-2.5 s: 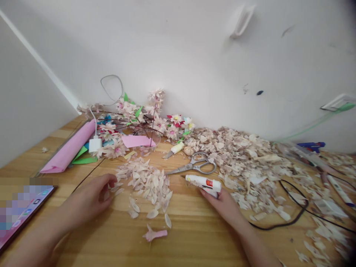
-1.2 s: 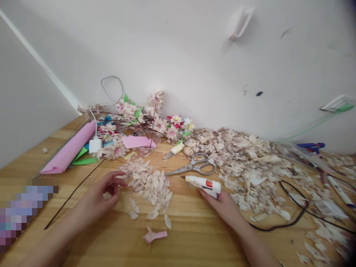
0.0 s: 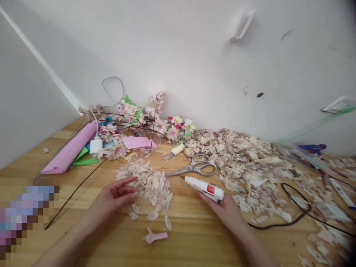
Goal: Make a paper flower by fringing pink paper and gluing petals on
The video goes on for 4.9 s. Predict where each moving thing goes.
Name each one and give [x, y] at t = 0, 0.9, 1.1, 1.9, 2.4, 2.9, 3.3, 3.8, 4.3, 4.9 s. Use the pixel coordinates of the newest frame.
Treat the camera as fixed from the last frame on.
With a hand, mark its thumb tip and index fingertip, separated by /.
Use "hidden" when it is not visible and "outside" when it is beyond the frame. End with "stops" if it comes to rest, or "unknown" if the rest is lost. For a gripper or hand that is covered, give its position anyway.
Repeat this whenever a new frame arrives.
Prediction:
white hot glue gun: hidden [196, 199] [198, 202] [185, 217] [185, 215] [185, 215] [184, 215] [192, 202] [203, 187] [204, 187]
pale papery petal: [135, 188] [143, 190] [145, 190] [154, 199] stops
left hand: [138, 193]/[137, 178] [143, 192]/[140, 181] [145, 193]/[142, 180] [152, 196]/[146, 179] stops

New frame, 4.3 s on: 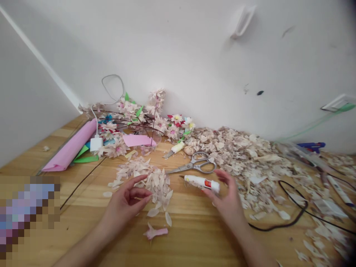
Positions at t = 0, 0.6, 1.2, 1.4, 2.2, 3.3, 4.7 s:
pink rolled paper flower: [156, 232] [156, 232] [163, 216] [165, 221] [170, 223] [171, 218] [163, 226]
pale papery petal: [154, 195] [155, 196] [153, 194] [153, 195] hidden [167, 221] [159, 229]
left hand: [151, 196]/[146, 176] [151, 196]/[147, 176] [149, 192]/[145, 174] [149, 195]/[146, 175] [155, 224]/[173, 213] [153, 226]/[171, 200] [146, 197]/[147, 177]
right hand: [206, 188]/[215, 174] [168, 227]/[165, 230] [169, 219]/[171, 219] [171, 217]/[171, 217] [173, 213]/[174, 216] [174, 212]/[173, 214] [169, 219]/[169, 222]

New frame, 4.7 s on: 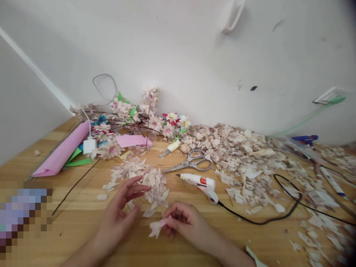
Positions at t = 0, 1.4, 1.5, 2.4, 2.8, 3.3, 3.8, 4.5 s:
pink rolled paper flower: [159, 226] [156, 234] stops
left hand: [141, 199]/[141, 178] [155, 205]/[152, 187] [153, 203]/[150, 186] [124, 197]/[131, 177] [107, 185]/[109, 167] [102, 198]/[111, 183] [102, 196]/[109, 181] [96, 227]/[98, 190]
right hand: [164, 219]/[165, 221] [180, 206]/[170, 201] [183, 205]/[173, 199] [217, 180]/[215, 183] [217, 195]/[206, 184] [204, 195]/[197, 184] [200, 193]/[196, 186] [198, 190]/[196, 185]

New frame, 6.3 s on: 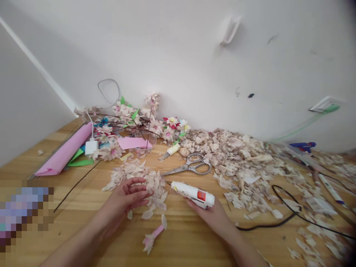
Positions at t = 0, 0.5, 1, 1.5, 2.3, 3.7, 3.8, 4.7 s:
white hot glue gun: [193, 194] [192, 204] [190, 208] [189, 208] [189, 209] [188, 212] [189, 208] [196, 186]
pale oval papery petal: [149, 191] [154, 195] [155, 197] [155, 197] [155, 198] [154, 199] [154, 197] [149, 194]
right hand: [188, 201]/[184, 194] [184, 209]/[185, 208] [182, 213]/[188, 214] [182, 213]/[188, 215] [182, 213]/[188, 216] [184, 217]/[189, 218] [185, 213]/[190, 215] [164, 237]/[155, 233]

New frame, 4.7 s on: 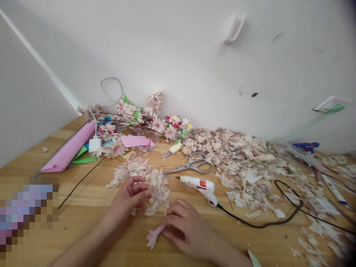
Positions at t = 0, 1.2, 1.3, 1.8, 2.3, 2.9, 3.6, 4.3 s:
pink rolled paper flower: [156, 233] [173, 210] [172, 211] [176, 218] [176, 222] [176, 222] [172, 218] [172, 219]
pale oval papery petal: [153, 191] [152, 189] [152, 189] [170, 219] [171, 224] hidden hidden hidden
left hand: [152, 189]/[144, 180] [152, 187]/[142, 178] [151, 187]/[141, 178] [161, 218]/[171, 211] [160, 224]/[173, 220] [158, 230]/[172, 216] [164, 216]/[170, 208] [164, 216]/[169, 202]
right hand: [167, 233]/[159, 229] [180, 204]/[177, 202] [179, 201]/[178, 204] [178, 202]/[181, 211] [176, 206]/[180, 214] [177, 206]/[180, 215] [175, 208]/[175, 217] [175, 208]/[175, 217]

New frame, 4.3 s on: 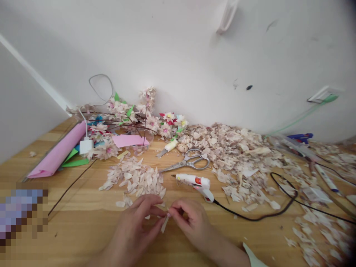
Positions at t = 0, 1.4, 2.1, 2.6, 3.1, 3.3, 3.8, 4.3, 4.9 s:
pink rolled paper flower: [166, 220] [166, 213] [167, 215] [166, 213] [166, 213] [166, 212] [162, 206] [172, 200] [159, 218]
left hand: [158, 217]/[163, 202] [159, 213]/[163, 203] [159, 213]/[166, 208] [158, 216]/[163, 206] [158, 213]/[164, 205] [158, 213]/[163, 204] [141, 198]/[140, 180] [154, 232]/[175, 230] [128, 186]/[136, 178]
right hand: [169, 208]/[171, 217] [171, 208]/[170, 215] [171, 209]/[168, 215] [169, 209]/[167, 214] [170, 210]/[168, 215] [169, 210]/[168, 216] [169, 207]/[167, 207] [180, 195]/[178, 198] [171, 220]/[161, 208]

